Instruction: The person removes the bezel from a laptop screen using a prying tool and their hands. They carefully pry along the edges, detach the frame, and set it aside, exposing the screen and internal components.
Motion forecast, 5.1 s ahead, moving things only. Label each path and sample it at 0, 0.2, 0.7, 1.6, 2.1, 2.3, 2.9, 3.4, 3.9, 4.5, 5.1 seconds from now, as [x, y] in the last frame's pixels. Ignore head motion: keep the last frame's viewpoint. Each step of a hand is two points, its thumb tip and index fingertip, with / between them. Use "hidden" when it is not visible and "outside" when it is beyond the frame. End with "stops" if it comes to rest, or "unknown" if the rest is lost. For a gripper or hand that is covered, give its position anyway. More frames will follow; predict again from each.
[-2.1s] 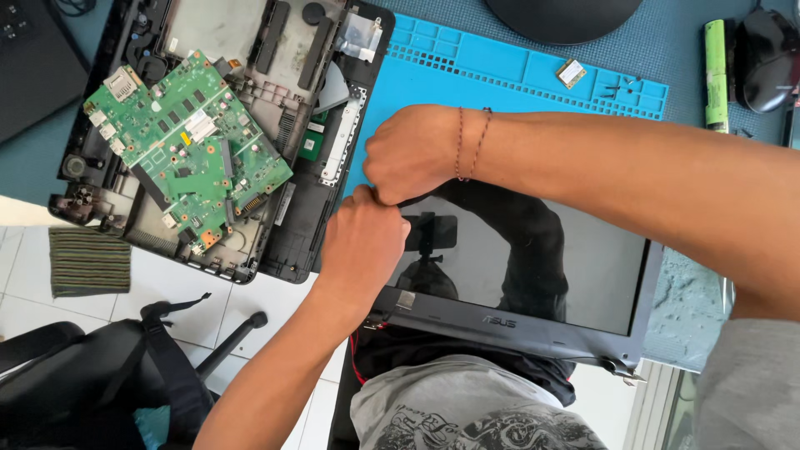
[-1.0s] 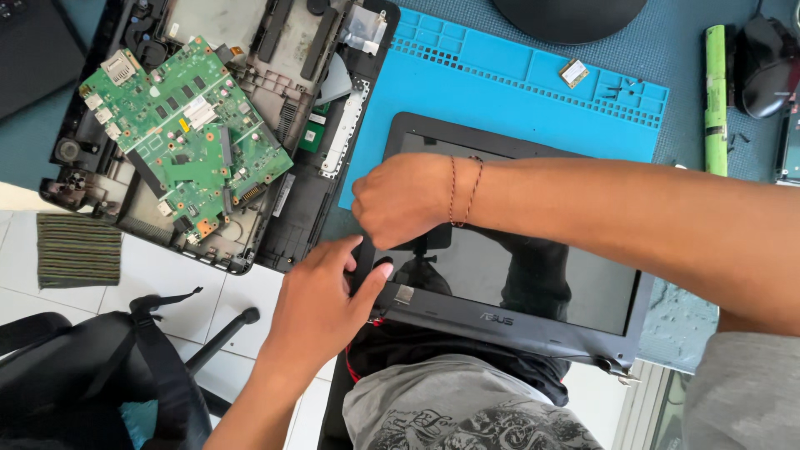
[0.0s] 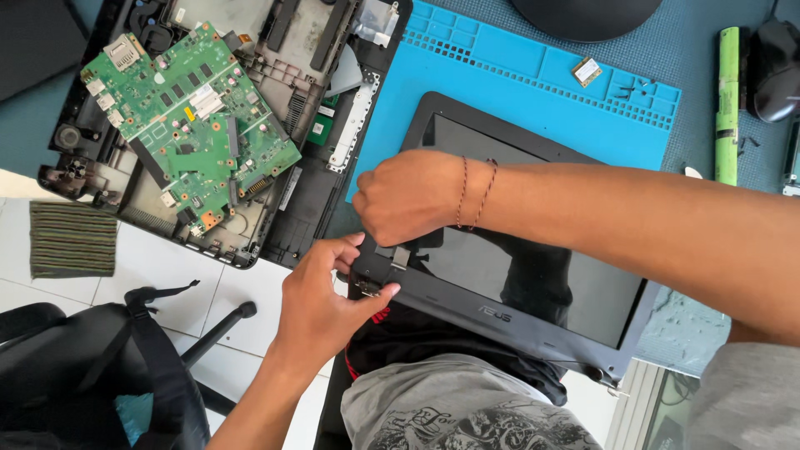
laptop display panel with lid: [510, 235] [512, 234] [511, 234] [508, 230] [526, 219] [529, 224] [533, 228] [539, 227] [527, 234] stops
left hand: [392, 291]/[353, 257] [397, 295]/[356, 264] [387, 282]/[342, 292] [389, 285]/[343, 293] [388, 322]/[393, 254] [414, 315]/[429, 266] [407, 309]/[413, 265] [402, 230]/[374, 196] [419, 137]/[424, 125] [427, 133]/[420, 128] [442, 152]/[412, 140]
right hand: [384, 200]/[404, 210] [358, 235]/[394, 229] [374, 233]/[390, 243] [383, 211]/[405, 229] [443, 295]/[456, 267] [439, 328]/[468, 289] [427, 311]/[440, 273] [420, 313]/[438, 266] [485, 147]/[491, 120] [469, 121]/[478, 122] [444, 109]/[441, 124]

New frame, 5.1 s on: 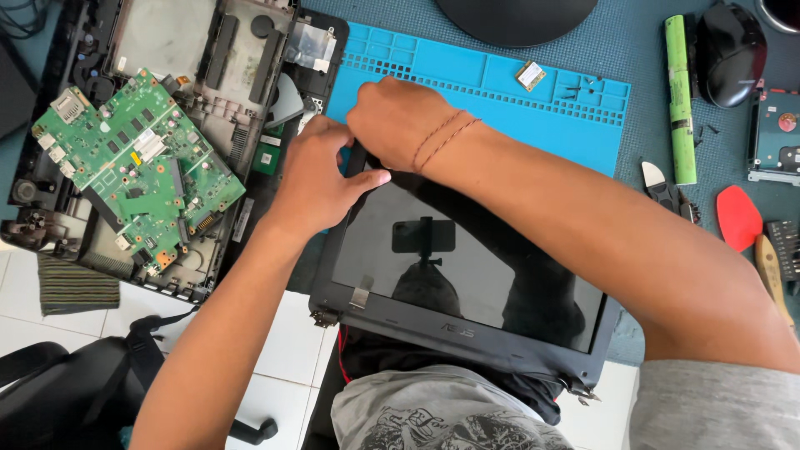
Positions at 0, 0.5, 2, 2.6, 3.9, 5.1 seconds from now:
laptop display panel with lid: [475, 247] [471, 248] [472, 244] [472, 244] [473, 245] [459, 243]
left hand: [385, 175]/[354, 166] [381, 171]/[368, 142] [368, 132]/[361, 132] [368, 127]/[359, 140] [334, 281]/[321, 261] [330, 324]/[307, 308]
right hand: [388, 131]/[388, 145] [396, 135]/[393, 148] [391, 134]/[380, 120] [387, 134]/[384, 120] [340, 214]/[348, 218] [323, 277]/[329, 274]

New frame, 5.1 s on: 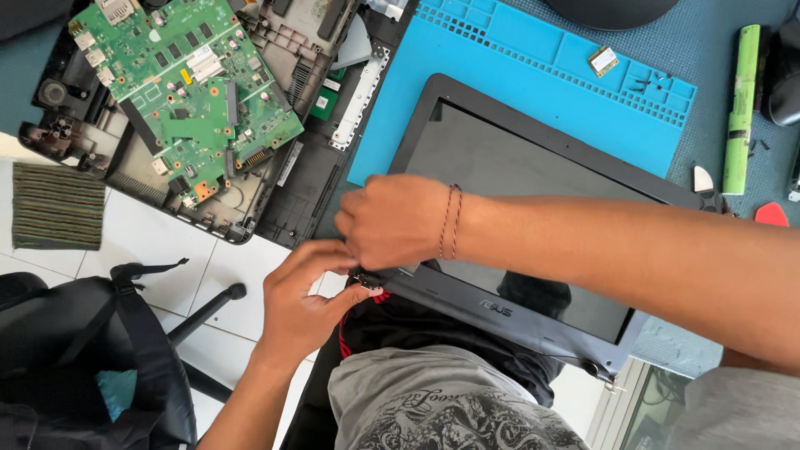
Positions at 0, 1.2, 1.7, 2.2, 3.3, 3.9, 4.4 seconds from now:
laptop display panel with lid: [519, 219] [541, 224] [538, 227] [539, 225] [535, 219] stops
left hand: [375, 282]/[355, 263] [356, 278]/[386, 241] [354, 273]/[385, 244] [343, 263]/[374, 240] [339, 277]/[369, 249] [447, 302]/[481, 284] [455, 324]/[475, 283]
right hand: [366, 236]/[371, 234] [418, 303]/[440, 250] [415, 301]/[436, 261] [396, 292]/[414, 252] [525, 365]/[544, 317] [527, 358]/[555, 318] [548, 363]/[563, 321]

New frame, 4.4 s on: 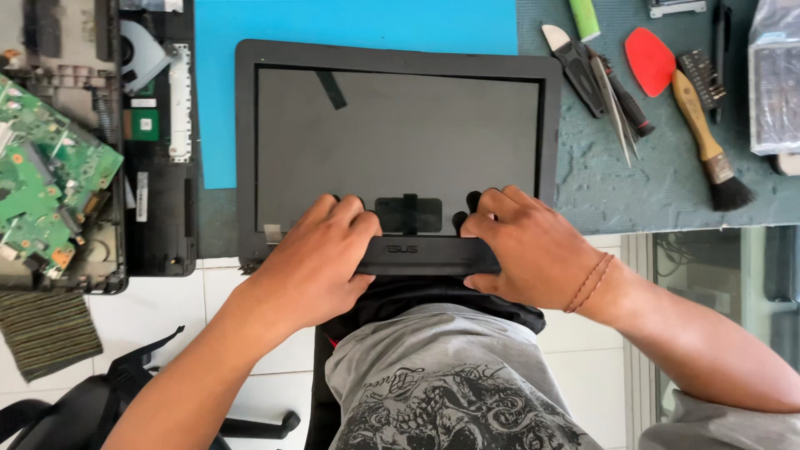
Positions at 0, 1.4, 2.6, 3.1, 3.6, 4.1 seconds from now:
laptop display panel with lid: [400, 153] [376, 155] [375, 140] [389, 142] stops
black ASUS screen bezel: [400, 250] [398, 246] [396, 226] stops
left hand: [365, 283]/[369, 236] [493, 277]/[499, 239] [505, 247]/[498, 210] [382, 57]/[373, 53] [362, 49]/[368, 46] [367, 50]/[355, 50]
right hand: [474, 282]/[474, 236] [547, 269]/[531, 230] [551, 242]/[530, 205] [561, 160]/[561, 124] [532, 166]/[551, 149] [417, 63]/[408, 42]

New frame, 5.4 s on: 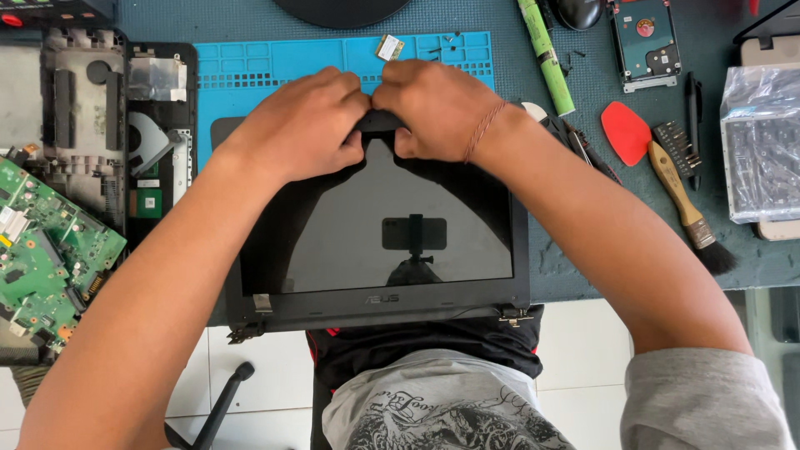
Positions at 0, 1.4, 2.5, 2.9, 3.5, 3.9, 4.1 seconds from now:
laptop display panel with lid: [375, 210] [374, 209] [374, 209] [375, 200] [387, 196] [387, 196] [378, 201]
black ASUS screen bezel: [381, 300] [381, 298] [375, 297] [372, 301] [370, 305] [365, 302] [360, 308]
left hand: [351, 133]/[349, 120] [198, 112]/[230, 107] [219, 226]/[185, 174] [219, 283]/[206, 230] [223, 294]/[215, 258] [224, 363]/[227, 323] [238, 352]/[227, 331]
right hand: [407, 133]/[395, 115] [504, 106]/[493, 98] [500, 124]/[504, 95] [336, 280]/[329, 245] [325, 330]/[322, 289] [312, 336]/[317, 289] [273, 269]/[278, 266]

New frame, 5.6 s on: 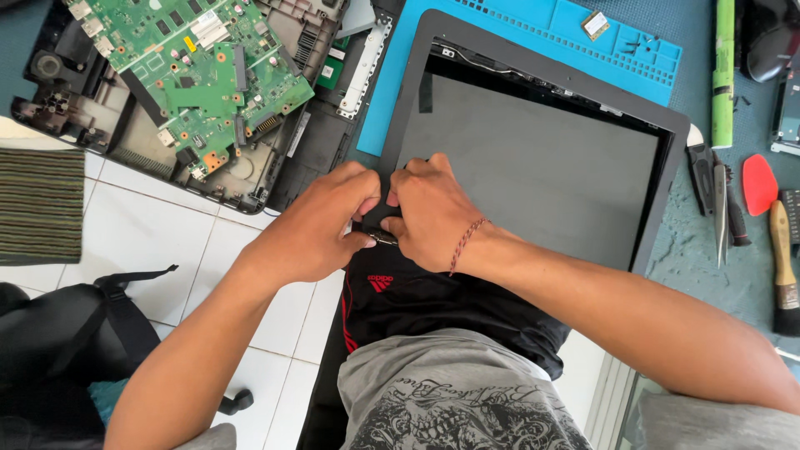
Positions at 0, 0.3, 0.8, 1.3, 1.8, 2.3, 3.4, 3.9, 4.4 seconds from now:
left hand: [365, 239]/[358, 216] [367, 238]/[359, 214] [366, 239]/[363, 214] [371, 237]/[376, 214] [368, 241]/[369, 216] [376, 243]/[389, 206] [364, 223]/[400, 199] [481, 266]/[512, 227] [479, 264]/[504, 232]
right hand: [387, 225]/[398, 211] [397, 226]/[408, 211] [394, 230]/[406, 218] [408, 251]/[404, 208] [407, 257]/[404, 207] [408, 254]/[415, 211] [485, 272]/[499, 224] [548, 291]/[545, 239] [557, 284]/[553, 247]

